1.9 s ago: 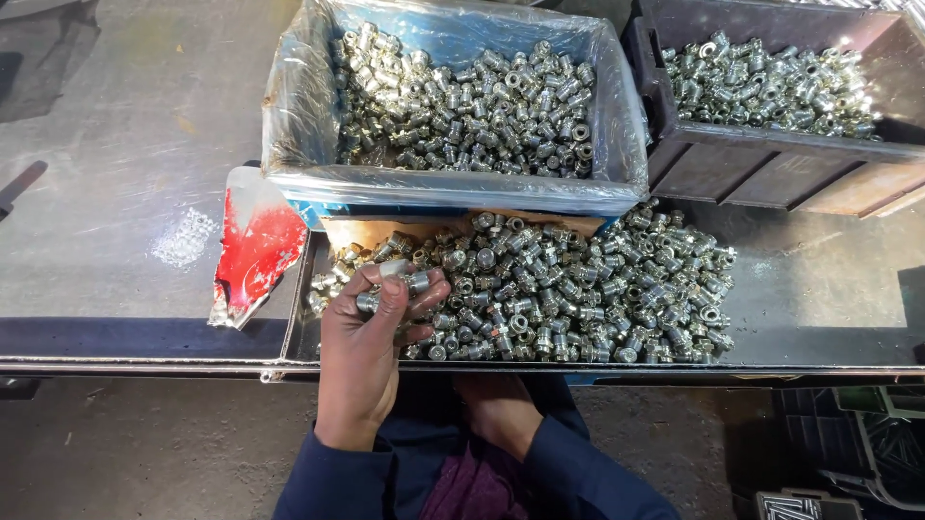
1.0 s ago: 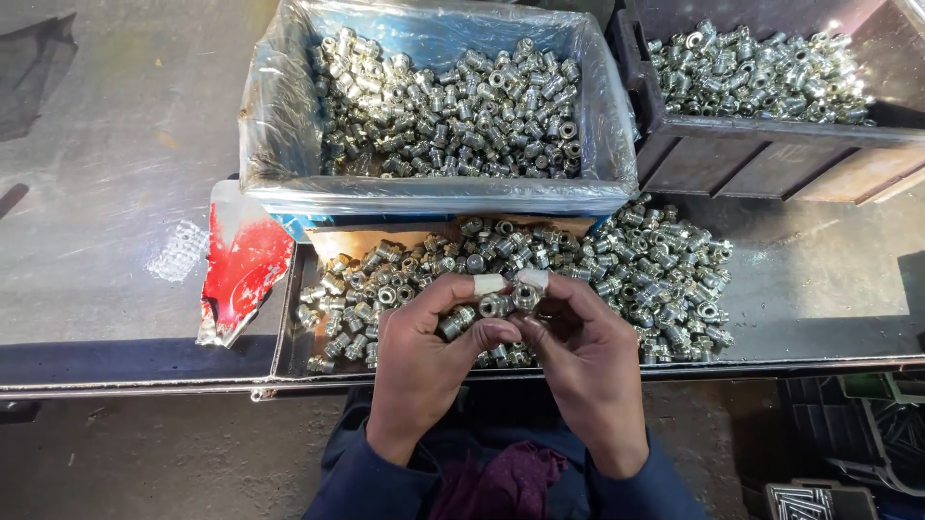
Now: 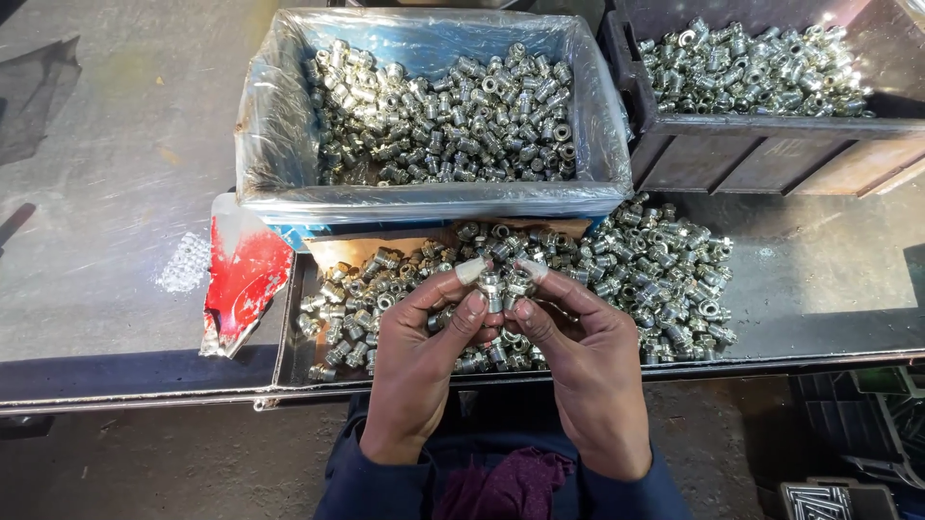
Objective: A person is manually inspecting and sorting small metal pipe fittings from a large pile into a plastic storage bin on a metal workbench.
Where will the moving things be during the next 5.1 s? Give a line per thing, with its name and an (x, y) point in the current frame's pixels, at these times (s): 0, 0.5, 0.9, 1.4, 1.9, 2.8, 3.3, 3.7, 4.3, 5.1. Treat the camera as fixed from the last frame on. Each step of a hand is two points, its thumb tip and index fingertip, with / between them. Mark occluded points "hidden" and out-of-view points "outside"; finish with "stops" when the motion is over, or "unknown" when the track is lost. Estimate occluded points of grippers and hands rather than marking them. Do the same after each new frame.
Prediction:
small silver pipe fitting: (452, 304) (454, 294) (455, 287) (503, 283) (498, 285) (501, 276) (502, 280) (499, 280) (494, 277) hidden
left hand: (483, 301)/(488, 270) (474, 284)/(483, 267) (443, 247)/(458, 232) (496, 286)/(465, 239) (514, 299)/(510, 275) (504, 302)/(505, 274) (496, 294)/(499, 254) (488, 287)/(494, 251) (481, 273)/(498, 248) (486, 294)/(476, 242)
right hand: (519, 312)/(524, 267) (520, 301)/(524, 267) (498, 302)/(511, 248) (532, 285)/(520, 275) (530, 305)/(546, 282) (523, 309)/(536, 261) (530, 300)/(539, 259) (536, 300)/(541, 259) (535, 290)/(529, 256) (495, 270)/(487, 245)

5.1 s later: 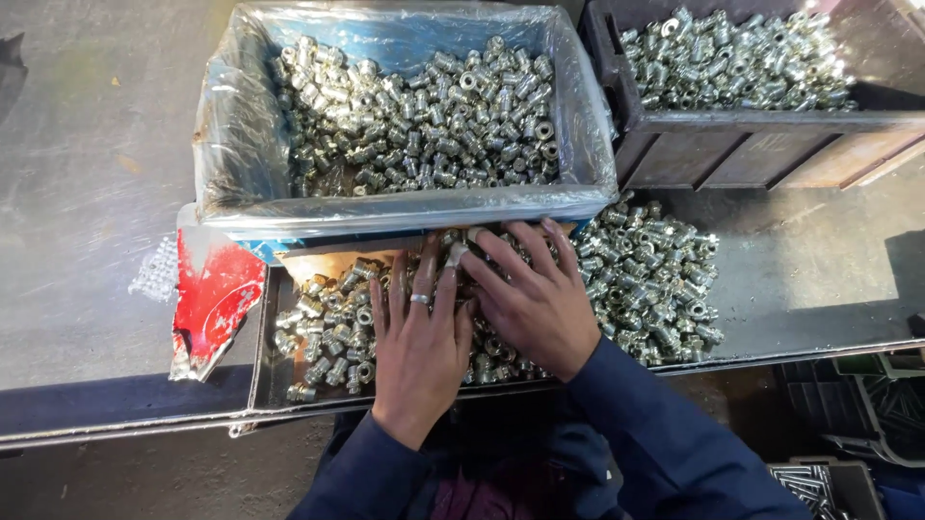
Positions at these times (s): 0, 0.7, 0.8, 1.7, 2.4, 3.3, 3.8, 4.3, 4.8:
left hand: (467, 307)/(455, 253) (407, 315)/(405, 297) (392, 307)/(389, 289) (443, 373)/(449, 320) (436, 102)/(407, 73) (446, 145)/(424, 130) (433, 70)/(420, 56) (439, 84)/(424, 84) (453, 129)/(437, 153)
right hand: (476, 282)/(466, 257) (578, 299)/(584, 272) (594, 286)/(604, 251) (593, 265)/(604, 226) (459, 99)/(487, 46) (426, 185)/(456, 133) (433, 107)/(451, 52) (427, 138)/(457, 76) (431, 168)/(459, 131)

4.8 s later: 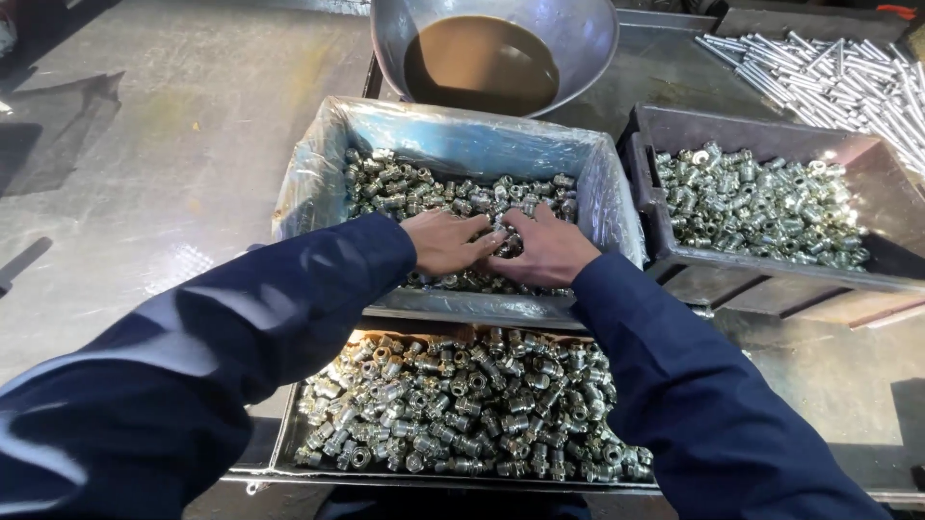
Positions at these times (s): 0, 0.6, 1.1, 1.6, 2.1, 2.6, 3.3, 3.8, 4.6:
small silver pipe fitting: hidden hidden hidden (455, 241) (500, 394) (504, 407) (507, 411) (504, 417) hidden
small silver pipe fitting: hidden hidden (542, 271) (549, 253) (523, 384) (528, 405) (533, 406) (528, 413) hidden
small silver pipe fitting: hidden hidden hidden hidden (466, 408) (452, 425) (447, 432) (444, 437) hidden
left hand: (506, 239)/(483, 247) (445, 278)/(461, 272) (419, 277)/(437, 276) (456, 211)/(459, 229) (529, 421)/(506, 384) (504, 415)/(509, 378) (501, 425)/(508, 383) (500, 433)/(508, 389) (491, 400)/(504, 383)
right hand: (476, 259)/(504, 225) (520, 285)/(492, 278) (530, 282)/(524, 263) (534, 257)/(548, 239) (518, 412)/(529, 363) (532, 427)/(538, 386) (534, 431)/(540, 389) (528, 444)/(534, 394) (484, 448)/(510, 388)

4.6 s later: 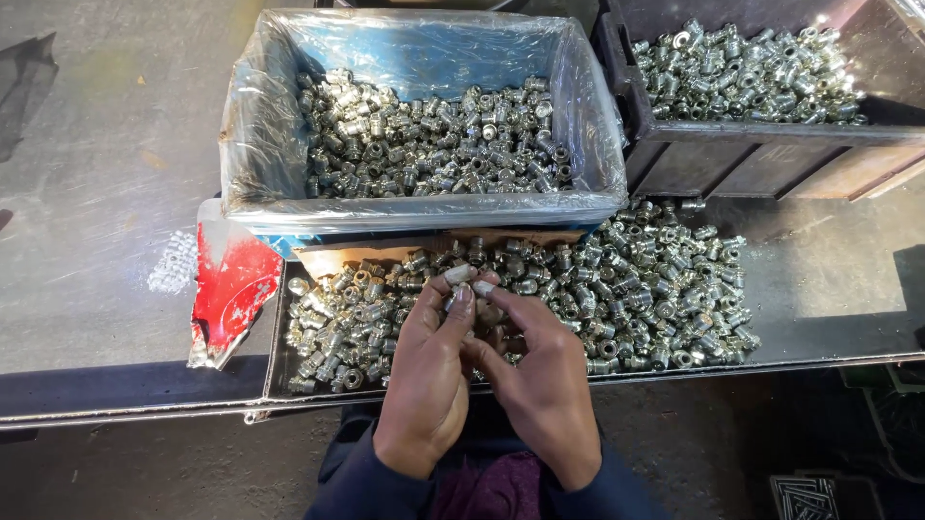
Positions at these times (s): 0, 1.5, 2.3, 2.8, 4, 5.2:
left hand: (466, 292)/(480, 276) (501, 341)/(490, 293) (479, 314)/(482, 272) (486, 317)/(491, 274) (460, 195)/(454, 164) (507, 290)/(482, 253)
right hand: (463, 340)/(486, 282) (514, 337)/(526, 299) (527, 324)/(528, 290) (516, 325)/(525, 285) (477, 186)/(470, 169) (494, 273)/(510, 237)

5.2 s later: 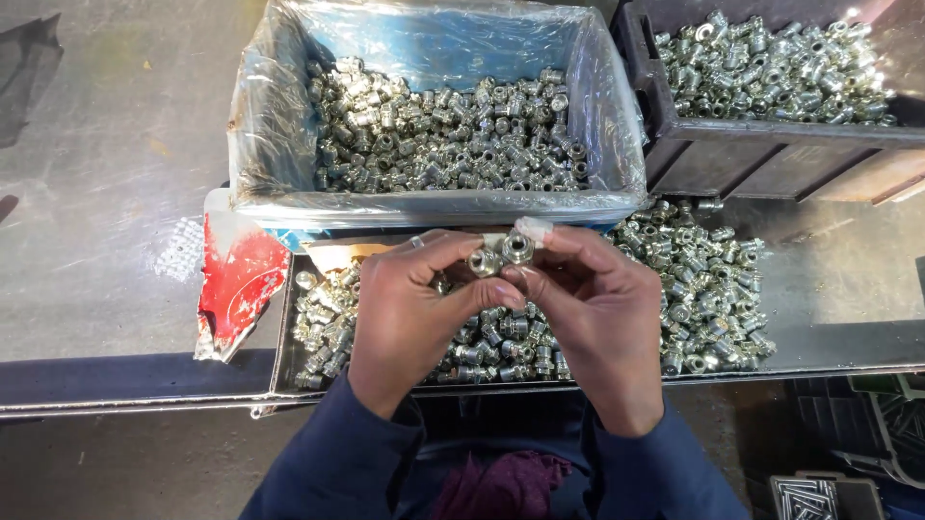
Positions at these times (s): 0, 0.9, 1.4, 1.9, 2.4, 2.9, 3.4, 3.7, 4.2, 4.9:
small silver pipe fitting: (484, 260) (505, 311) (511, 315) (505, 319) hidden hidden hidden hidden hidden hidden
small silver pipe fitting: (516, 248) (533, 312) (539, 312) (534, 317) hidden hidden hidden hidden hidden hidden
small silver pipe fitting: hidden hidden hidden hidden hidden (541, 302) (530, 312) (534, 306) (522, 301) hidden
left hand: (522, 296)/(496, 256) (499, 322)/(506, 277) (506, 331)/(513, 278) (494, 328)/(504, 283) (483, 291)/(487, 236) (530, 178)/(512, 140) (541, 156)/(501, 127) (526, 176)/(495, 151) (513, 179)/(495, 162) (495, 150)/(471, 127)
right hand: (509, 277)/(526, 241) (540, 333)/(544, 293) (538, 343)/(551, 297) (551, 335)/(552, 290) (481, 351)/(477, 301) (527, 330)/(547, 282) (547, 332)/(540, 289) (545, 327)/(531, 277) (540, 325)/(531, 278) (549, 269)/(534, 252)

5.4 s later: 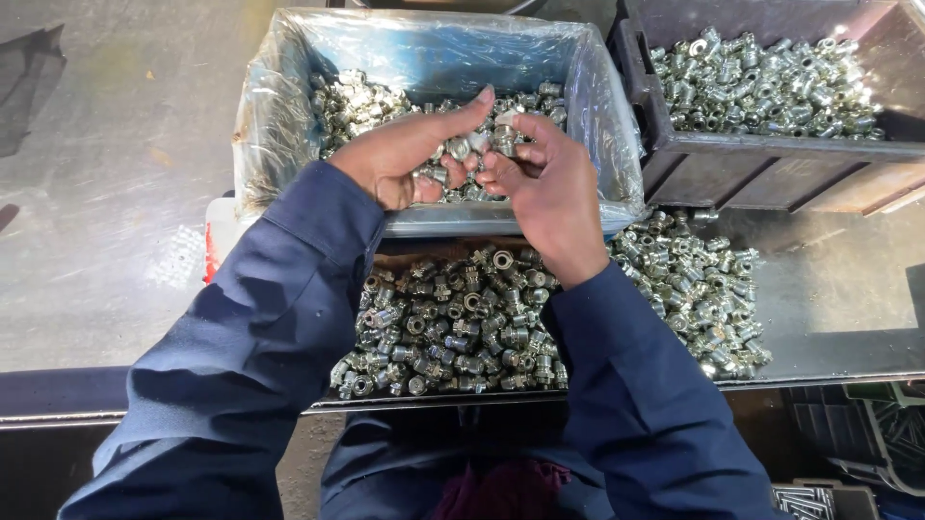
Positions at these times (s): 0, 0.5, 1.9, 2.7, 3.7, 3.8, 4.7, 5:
small silver pipe fitting: hidden (468, 117) (518, 340) hidden (533, 322) (534, 317) (531, 319) (527, 321)
small silver pipe fitting: (504, 139) (520, 136) (551, 342) (533, 322) (562, 324) stops
small silver pipe fitting: hidden hidden (456, 364) (463, 320) (465, 346) (460, 346) stops
left hand: (495, 96)/(500, 129) (473, 117)/(476, 129) (533, 361)/(517, 318) (509, 292)/(506, 311) (539, 348)/(523, 323) (528, 340)/(523, 312) (526, 339)/(522, 297) (513, 333)/(515, 299)
right hand: (488, 158)/(503, 119) (511, 148)/(530, 119) (531, 364)/(551, 333) (524, 340)/(519, 300) (553, 351)/(564, 302) (561, 344)/(562, 301) (553, 350)/(564, 300) (556, 351)/(561, 300)

